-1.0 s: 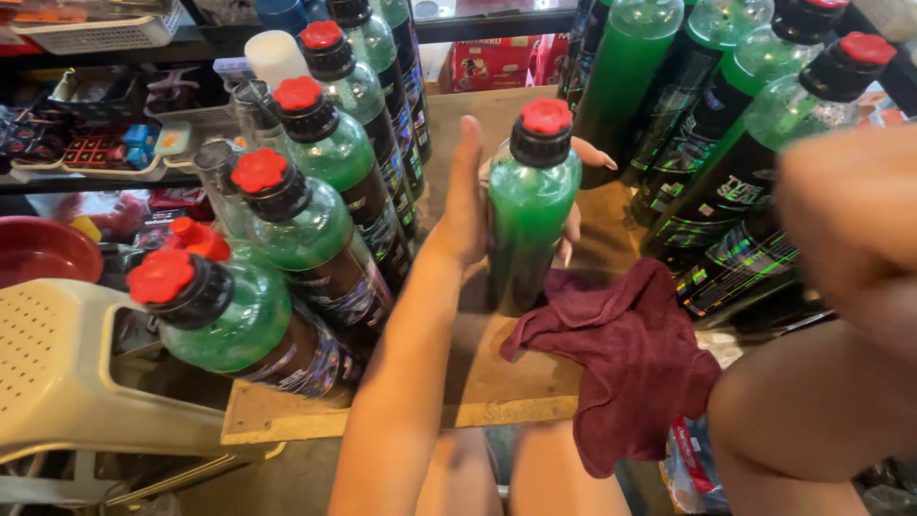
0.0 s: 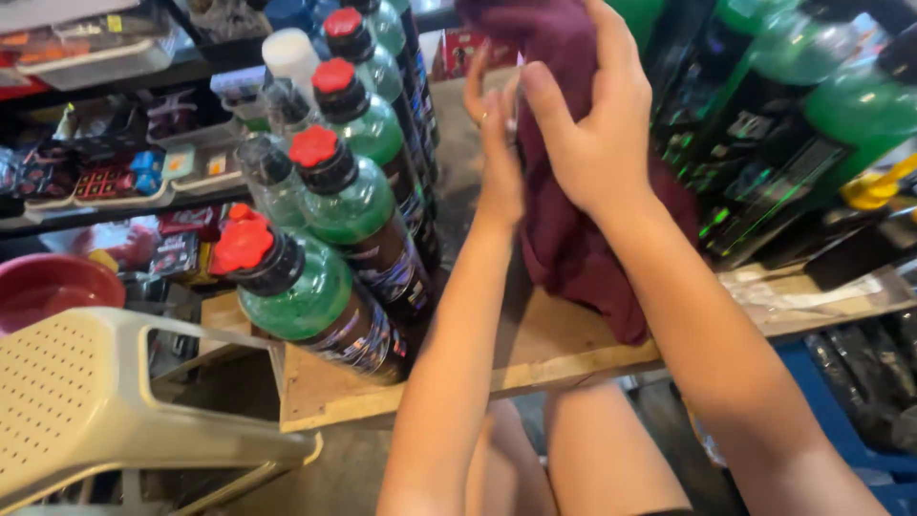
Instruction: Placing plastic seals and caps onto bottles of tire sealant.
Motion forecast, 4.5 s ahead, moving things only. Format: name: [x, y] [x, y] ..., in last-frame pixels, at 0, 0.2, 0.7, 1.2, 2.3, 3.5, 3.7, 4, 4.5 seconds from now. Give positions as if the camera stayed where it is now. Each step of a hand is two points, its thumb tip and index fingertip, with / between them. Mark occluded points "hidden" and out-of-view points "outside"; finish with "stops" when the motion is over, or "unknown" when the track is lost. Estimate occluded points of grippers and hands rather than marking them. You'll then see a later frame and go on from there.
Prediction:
green sealant bottle with red cap: [562, 132] [561, 129] [567, 116] [640, 191] [498, 107] [456, 56] [464, 57] [452, 78] [447, 69]
maroon cloth: [580, 208] [585, 269] [604, 275] [606, 296] [608, 285] stops
left hand: [490, 95]/[510, 43] [505, 108]/[485, 62] [516, 122]/[545, 135] [588, 182]/[626, 147] [468, 119]/[469, 109] [542, 110]/[528, 78] [570, 111]/[559, 75] [590, 130]/[591, 92] [590, 138]/[595, 101]
right hand: [568, 59]/[588, 2] [560, 151]/[554, 133] [557, 193]/[557, 165] [595, 161]/[588, 191] [537, 211]/[554, 133] [534, 156]/[544, 130] [530, 172]/[541, 146] [461, 128]/[474, 100] [449, 97]/[466, 63]

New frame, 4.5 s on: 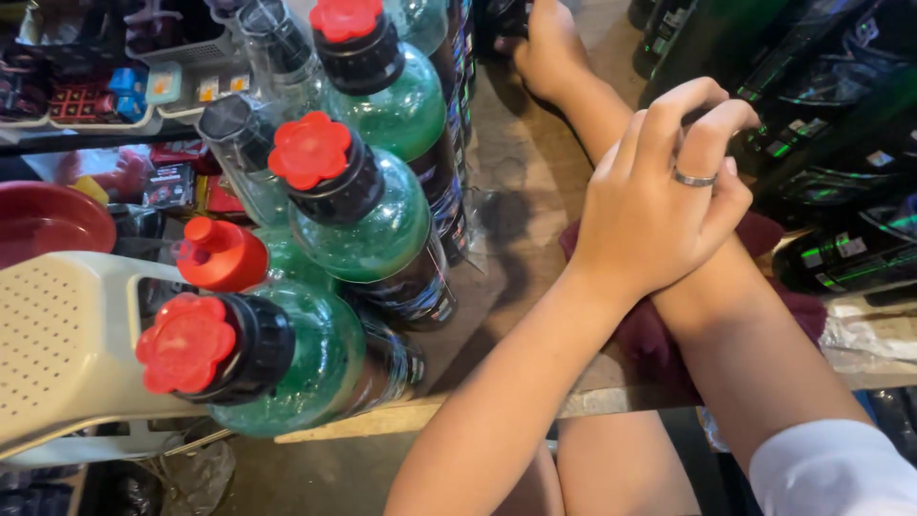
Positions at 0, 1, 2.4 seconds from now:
green sealant bottle with red cap: [500, 20] outside outside
left hand: [713, 165]/[745, 115] [715, 181]/[735, 119] [665, 154]/[641, 88]
right hand: [494, 55]/[523, 9] [503, 63]/outside [590, 125]/[592, 102]

